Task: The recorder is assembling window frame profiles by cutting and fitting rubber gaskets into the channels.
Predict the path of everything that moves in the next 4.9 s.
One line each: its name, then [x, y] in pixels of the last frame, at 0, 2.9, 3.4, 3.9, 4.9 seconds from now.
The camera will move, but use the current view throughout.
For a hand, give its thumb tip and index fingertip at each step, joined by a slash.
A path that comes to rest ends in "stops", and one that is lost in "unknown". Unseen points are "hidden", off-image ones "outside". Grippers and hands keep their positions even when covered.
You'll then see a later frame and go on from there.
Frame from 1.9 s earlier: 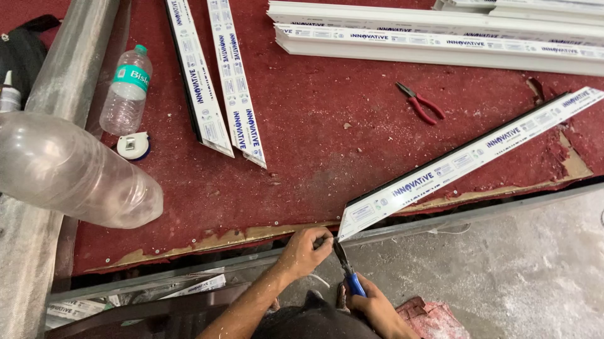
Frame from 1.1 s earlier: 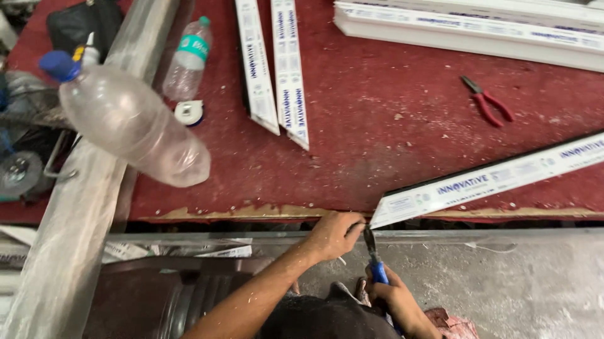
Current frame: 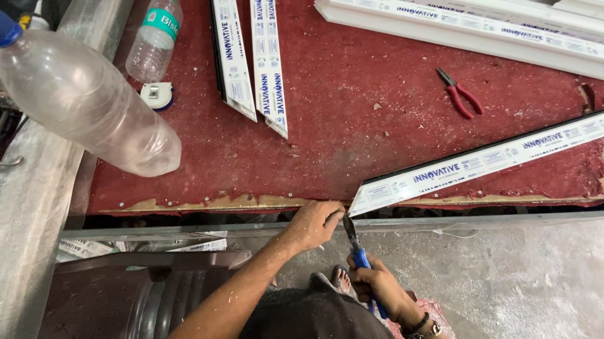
blue-handled cutting pliers: [360, 254] [322, 118] stops
red-handled needle-nose pliers: [459, 93] [569, 162] [572, 162] [578, 163] [459, 103]
white mitred window frame profile: [491, 159] hidden hidden hidden [432, 172]
thin grey gasket strip: [332, 217] hidden hidden hidden [270, 255]
right hand: [353, 276]/[356, 268] [576, 173]/[577, 175] [579, 169]/[588, 176] [571, 168]/[578, 169] [439, 135]/[440, 142]

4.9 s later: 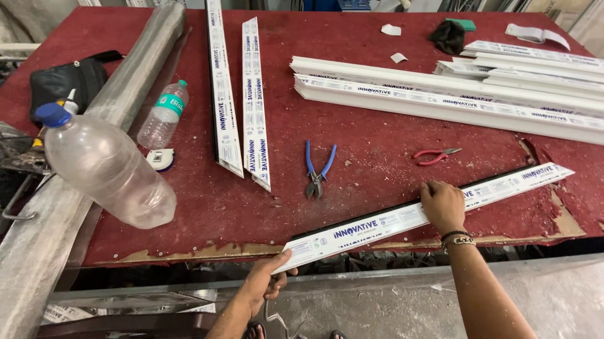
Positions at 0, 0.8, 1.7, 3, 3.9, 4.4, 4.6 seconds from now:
white mitred window frame profile: [417, 214] [410, 216] [409, 220] [455, 218] [445, 196] stops
thin grey gasket strip: [268, 311] [269, 308] hidden hidden [260, 243] [268, 240] [271, 236]
left hand: [286, 251]/[294, 275] [281, 252]/[289, 275] [280, 260]/[284, 288] unknown
right hand: [423, 184]/[426, 190] [419, 184]/[422, 190] [436, 183]/[446, 181] [428, 243]/[419, 199] [369, 224]/[377, 186] stops

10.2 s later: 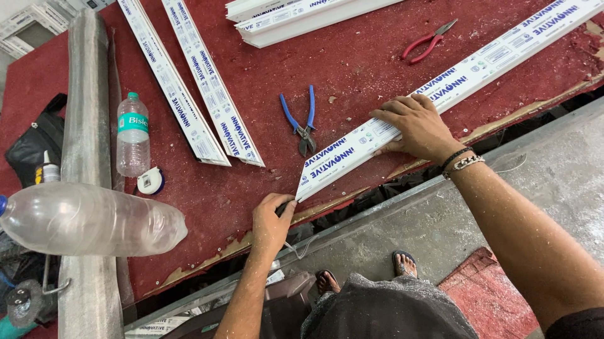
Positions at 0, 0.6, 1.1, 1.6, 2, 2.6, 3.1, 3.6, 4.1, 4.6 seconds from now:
red-handled needle-nose pliers: [428, 41] [428, 41] [428, 41] [428, 41] [428, 41] [436, 38] [406, 84] [338, 236] [331, 229] [337, 216]
white mitred window frame profile: [444, 91] [444, 90] [443, 89] [447, 86] [456, 82] [452, 86] [452, 86] [452, 86] [452, 86] [453, 79]
thin grey gasket strip: [283, 207] [285, 206] [287, 203] [292, 200] [292, 198] [292, 211] [292, 209] [296, 200] [285, 200] [291, 193]
left hand: [293, 202]/[292, 198] [295, 202]/[293, 197] [296, 203]/[294, 195] [300, 201]/[296, 193] [299, 201]/[299, 187] [302, 210]/[295, 200] [302, 212]/[296, 204] [304, 207]/[301, 197] [299, 187]/[300, 189] [306, 187]/[302, 189]
right hand: [377, 156]/[373, 113] [377, 155]/[373, 112] [377, 153]/[373, 112] [378, 152]/[374, 112] [379, 152]/[374, 110] [391, 56]/[416, 41] [405, 91]/[401, 95] [347, 238]/[339, 252] [336, 225]/[333, 242] [343, 212]/[336, 223]

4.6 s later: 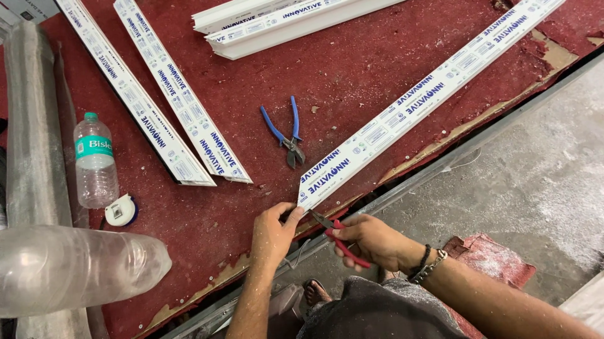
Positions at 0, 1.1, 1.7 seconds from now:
red-handled needle-nose pliers: [338, 236] [477, 123] [516, 82]
left hand: [302, 209]/[296, 211] [302, 216]/[293, 216] [279, 225]/[270, 224]
right hand: [341, 230]/[335, 242] [479, 114]/[466, 123] [515, 74]/[510, 76]

